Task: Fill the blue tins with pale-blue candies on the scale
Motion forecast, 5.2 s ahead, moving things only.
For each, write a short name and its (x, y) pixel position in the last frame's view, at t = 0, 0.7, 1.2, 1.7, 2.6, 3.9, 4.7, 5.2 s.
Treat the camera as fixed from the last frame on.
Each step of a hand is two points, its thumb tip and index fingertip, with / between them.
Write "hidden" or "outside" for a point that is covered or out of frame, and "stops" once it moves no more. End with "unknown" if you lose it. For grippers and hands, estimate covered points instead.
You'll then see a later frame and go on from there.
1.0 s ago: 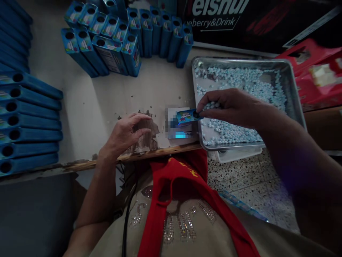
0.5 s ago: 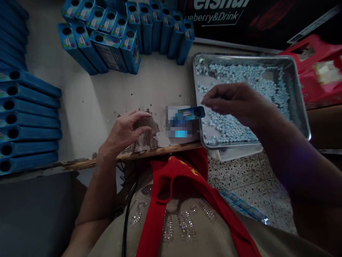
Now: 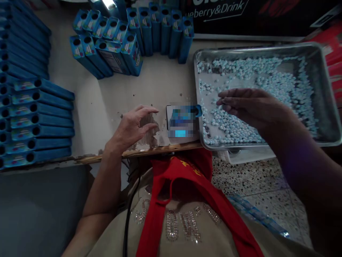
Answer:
blue candy tin: (187, 114) (187, 114) (187, 114) (187, 114) (177, 106) (39, 77) stops
blue candy tin: (133, 54) (133, 54) (133, 54) (133, 54) (133, 54) (181, 112) (186, 114) (186, 114)
left hand: (154, 125)/(158, 113) (151, 126)/(153, 116) (150, 127)/(153, 116) (153, 123)/(155, 112) (176, 101)/(178, 97) (56, 80)/(45, 46) (122, 118)/(122, 109) (146, 125)/(151, 114)
right hand: (220, 103)/(220, 97) (190, 110)/(190, 111) (213, 96)/(212, 94) (214, 101)/(216, 102) (210, 93)/(206, 93) (187, 116)/(185, 115) (215, 115)/(218, 116) unknown

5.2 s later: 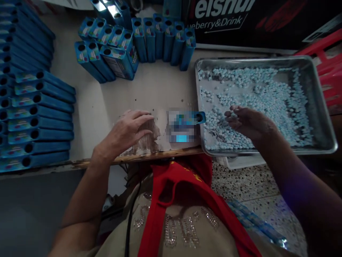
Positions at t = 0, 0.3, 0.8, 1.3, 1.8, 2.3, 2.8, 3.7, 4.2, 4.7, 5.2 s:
blue candy tin: (189, 121) (189, 121) (188, 119) (228, 93) (227, 87) (219, 81) (183, 117) (186, 121) (186, 121) (186, 119) (215, 109)
left hand: (148, 130)/(154, 119) (157, 131)/(162, 119) (183, 128)/(180, 114) (214, 90)/(225, 92) (214, 82)/(222, 84) (208, 84)/(206, 75) (181, 124)/(169, 112) (149, 125)/(145, 118) (158, 123)/(152, 116) (179, 127)/(173, 112) (199, 106)/(214, 103)

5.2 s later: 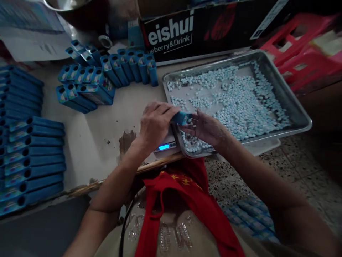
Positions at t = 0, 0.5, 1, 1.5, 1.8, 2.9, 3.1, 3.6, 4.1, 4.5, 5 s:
blue candy tin: (181, 118) (158, 127) (161, 131) (161, 131) (161, 131) (47, 83) (11, 91) (46, 123) (43, 114) stops
blue candy tin: (94, 95) (94, 95) (94, 95) (94, 95) (94, 95) (94, 95) (94, 95) (98, 105) (138, 133) (158, 128) (159, 129)
left hand: (170, 118)/(181, 112) (161, 133)/(149, 126) (134, 140)/(125, 133) (126, 140)/(116, 136) (128, 142)/(121, 136) (60, 96)/(37, 75) (14, 96)/outside (61, 126)/(51, 114) (132, 139)/(130, 112) (163, 134)/(154, 125) (139, 136)/(125, 124)
right hand: (190, 106)/(188, 116) (190, 120)/(189, 116) (190, 120)/(188, 115) (186, 117)/(189, 119) (177, 119)/(181, 118) (152, 107)/(150, 106) (102, 100)/(103, 99) (98, 102)/(102, 107) (146, 129)/(150, 137) (200, 112)/(195, 106) (190, 133)/(186, 130)

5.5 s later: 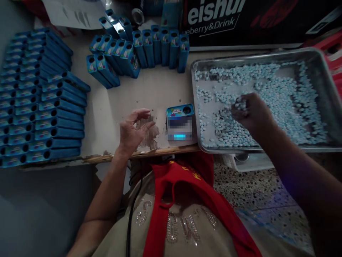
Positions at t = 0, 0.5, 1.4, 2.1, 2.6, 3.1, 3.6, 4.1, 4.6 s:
blue candy tin: (180, 114) (179, 114) (212, 100) (179, 114) (181, 115) (181, 115) (181, 115) (190, 106) (202, 89)
left hand: (155, 123)/(149, 112) (183, 119)/(175, 105) (213, 109)/(207, 94) (179, 122)/(170, 107) (155, 119)/(148, 109) (159, 123)/(154, 113) (163, 125)/(159, 113) (185, 113)/(190, 102) (194, 95)/(193, 85)
right hand: (229, 99)/(229, 111) (236, 83)/(238, 95) (260, 82)/(265, 84) (232, 105)/(235, 106) (223, 102)/(222, 109) (212, 107)/(212, 104) (207, 105)/(208, 104) (214, 96)/(213, 99) (211, 90)/(210, 98)

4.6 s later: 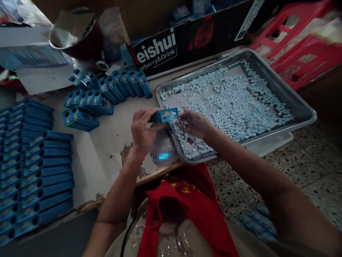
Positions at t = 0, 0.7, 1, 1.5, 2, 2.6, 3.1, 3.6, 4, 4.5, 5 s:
blue candy tin: (165, 116) (154, 138) (155, 139) (155, 139) (155, 139) (165, 125) (154, 137) (154, 139) (154, 139) (157, 137) (162, 132)
left hand: (162, 120)/(159, 112) (155, 144)/(145, 131) (135, 141)/(124, 134) (116, 148)/(113, 143) (143, 146)/(133, 137) (163, 127)/(166, 119) (156, 144)/(147, 133) (137, 146)/(129, 140) (135, 147)/(129, 139) (160, 147)/(151, 128) (155, 136)/(161, 128)
right hand: (177, 109)/(180, 115) (193, 110)/(189, 109) (186, 117)/(185, 115) (190, 141)/(180, 131) (185, 136)/(184, 134) (179, 111)/(179, 125) (184, 124)/(181, 119) (189, 136)/(188, 135) (188, 135)/(186, 134) (186, 134)/(183, 132) (171, 123)/(171, 129)

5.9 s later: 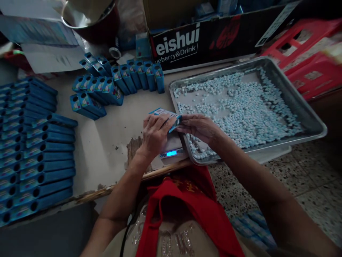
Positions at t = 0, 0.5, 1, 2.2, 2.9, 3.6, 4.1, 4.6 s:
blue candy tin: (167, 119) (164, 120) (11, 96) (56, 126) (53, 122) (49, 118) stops
blue candy tin: (91, 105) (91, 105) (91, 105) (130, 118) (166, 133) (166, 133) (169, 127) (199, 110)
left hand: (165, 127)/(177, 120) (165, 124)/(163, 115) (16, 82)/(11, 79) (53, 119)/(66, 118) (83, 128)/(81, 125) (125, 147)/(126, 142) (171, 133)/(164, 121) (199, 118)/(195, 106)

